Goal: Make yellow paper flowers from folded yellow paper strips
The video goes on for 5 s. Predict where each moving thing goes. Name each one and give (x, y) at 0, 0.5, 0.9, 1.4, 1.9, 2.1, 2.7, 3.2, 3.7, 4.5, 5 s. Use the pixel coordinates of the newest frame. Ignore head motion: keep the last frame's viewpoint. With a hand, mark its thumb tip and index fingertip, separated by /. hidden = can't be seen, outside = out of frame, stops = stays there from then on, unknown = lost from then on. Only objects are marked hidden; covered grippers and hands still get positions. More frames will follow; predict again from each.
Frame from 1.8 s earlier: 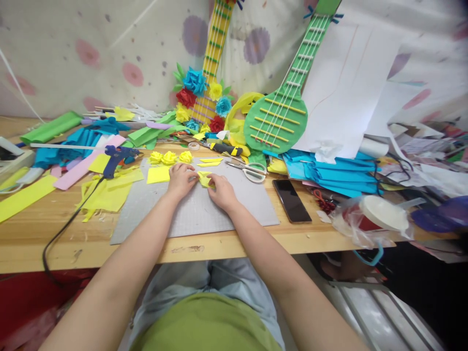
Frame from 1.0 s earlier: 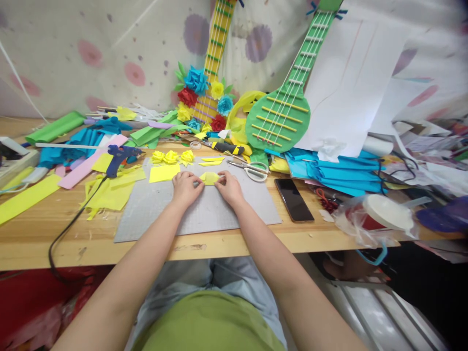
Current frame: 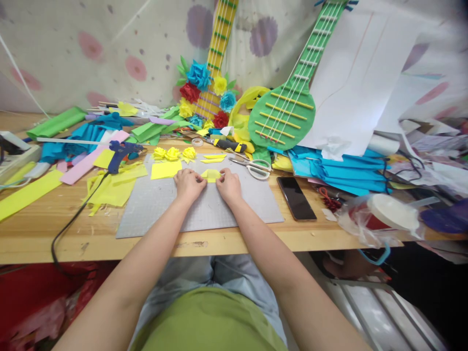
left hand: (205, 180)/(202, 181) (204, 180)/(202, 181) (206, 180)/(208, 180) (208, 180)/(208, 179) (200, 180)/(208, 179) (205, 179)/(208, 179) (198, 178)/(203, 174) (204, 173)/(206, 167) (202, 174)/(206, 170) (211, 185)/(214, 176) (202, 183)/(207, 172)
right hand: (220, 180)/(219, 173) (220, 180)/(219, 176) (220, 180)/(218, 176) (218, 181)/(219, 175) (222, 180)/(220, 172) (214, 180)/(219, 172) (227, 180)/(223, 170) (229, 178)/(229, 169) (230, 177)/(230, 168) (221, 181)/(215, 168) (223, 180)/(216, 168)

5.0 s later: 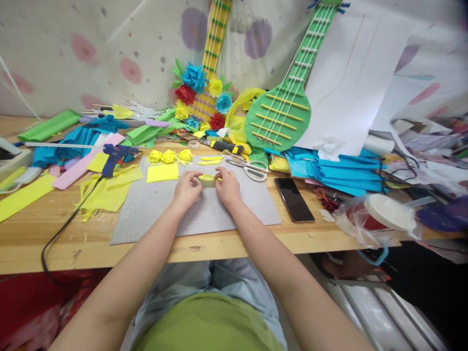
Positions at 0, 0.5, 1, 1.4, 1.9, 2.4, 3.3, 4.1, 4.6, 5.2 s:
left hand: (199, 186)/(204, 175) (202, 184)/(206, 183) (204, 182)/(204, 183) (202, 181)/(202, 182) (202, 181)/(200, 183) (202, 181)/(200, 184) (202, 183)/(201, 182) (202, 183)/(205, 183) (196, 180)/(201, 177) (208, 178)/(206, 177)

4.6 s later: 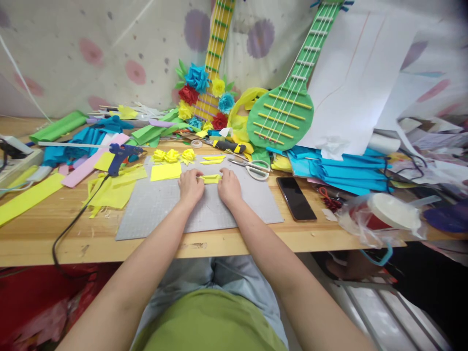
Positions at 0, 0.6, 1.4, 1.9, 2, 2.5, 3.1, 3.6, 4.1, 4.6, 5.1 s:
left hand: (198, 179)/(203, 175) (210, 177)/(208, 176) (207, 179)/(210, 176) (201, 182)/(206, 183) (200, 183)/(205, 184) (206, 181)/(205, 180) (211, 175)/(210, 178) (216, 186)/(213, 187) stops
right hand: (224, 179)/(220, 171) (218, 181)/(219, 171) (218, 181)/(217, 176) (220, 183)/(215, 181) (219, 183)/(215, 182) (219, 183)/(215, 176) (214, 175)/(219, 169) (214, 176)/(219, 169) (215, 175)/(219, 169) (208, 179)/(216, 168) (219, 169)/(223, 168)

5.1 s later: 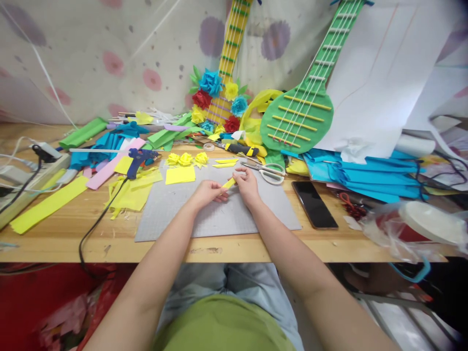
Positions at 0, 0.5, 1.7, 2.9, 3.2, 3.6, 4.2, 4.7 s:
folded yellow paper strip: (229, 183) (231, 182) (228, 183) (226, 182) (226, 178) (225, 167) stops
left hand: (230, 190)/(227, 193) (230, 187)/(226, 190) (222, 185)/(219, 192) (224, 186)/(220, 189) (217, 179)/(214, 178) (187, 178)/(185, 172) stops
right hand: (233, 173)/(236, 171) (236, 171)/(237, 171) (235, 175)/(241, 172) (234, 175)/(239, 174) (237, 172)/(244, 172) (236, 163)/(242, 162) (236, 173)/(238, 170) (236, 175)/(239, 172)

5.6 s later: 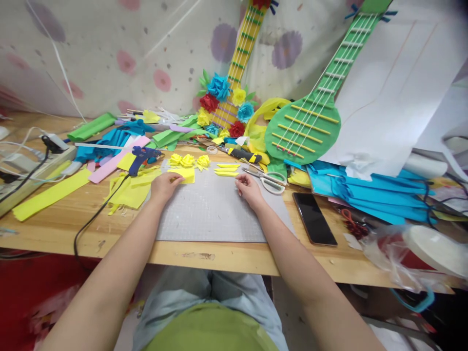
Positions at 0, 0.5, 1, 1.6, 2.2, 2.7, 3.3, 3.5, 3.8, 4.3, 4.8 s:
left hand: (183, 178)/(182, 178) (180, 176)/(181, 176) (179, 176)/(180, 176) (182, 179)/(182, 181) (185, 182)/(184, 177) (180, 176)/(173, 168) (181, 185)/(178, 170) (180, 186)/(180, 172) (171, 190)/(182, 188) (168, 185)/(173, 182) (171, 183)/(176, 185)
right hand: (235, 181)/(237, 179) (235, 182)/(236, 180) (235, 182)/(236, 181) (227, 181)/(227, 180) (195, 175)/(191, 168) (198, 182)/(195, 176) (197, 183)/(195, 173) (189, 180)/(193, 175) (189, 180)/(193, 178) (194, 178)/(194, 175) (205, 179)/(205, 175)

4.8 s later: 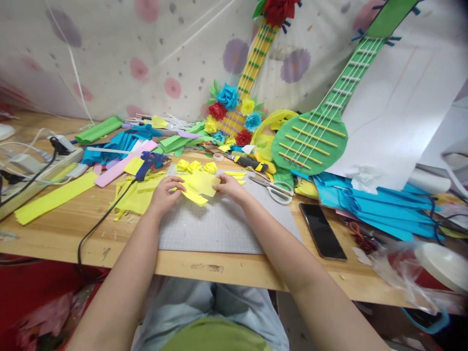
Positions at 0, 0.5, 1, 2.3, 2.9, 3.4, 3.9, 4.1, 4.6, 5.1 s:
stack of yellow paper rectangles: (200, 182) (187, 183) (191, 180) (189, 181) (189, 186) (189, 186) (186, 184) stops
yellow paper sheet: (195, 198) (198, 203) (196, 203) (189, 189) hidden hidden hidden hidden hidden hidden
left hand: (179, 190)/(185, 192) (170, 183)/(175, 179) (180, 187)/(185, 185) (178, 173)/(180, 167) (191, 195)/(189, 186) (185, 194)/(185, 184) (180, 194)/(184, 186) (181, 196)/(184, 185) (176, 188)/(180, 185) (179, 196)/(181, 193)
right hand: (213, 187)/(213, 183) (209, 200)/(207, 197) (202, 203)/(200, 194) (200, 185)/(199, 173) (195, 192)/(191, 182) (197, 186)/(196, 184) (197, 190)/(193, 185) (199, 187)/(194, 183) (200, 191)/(195, 186) (193, 197)/(192, 189)

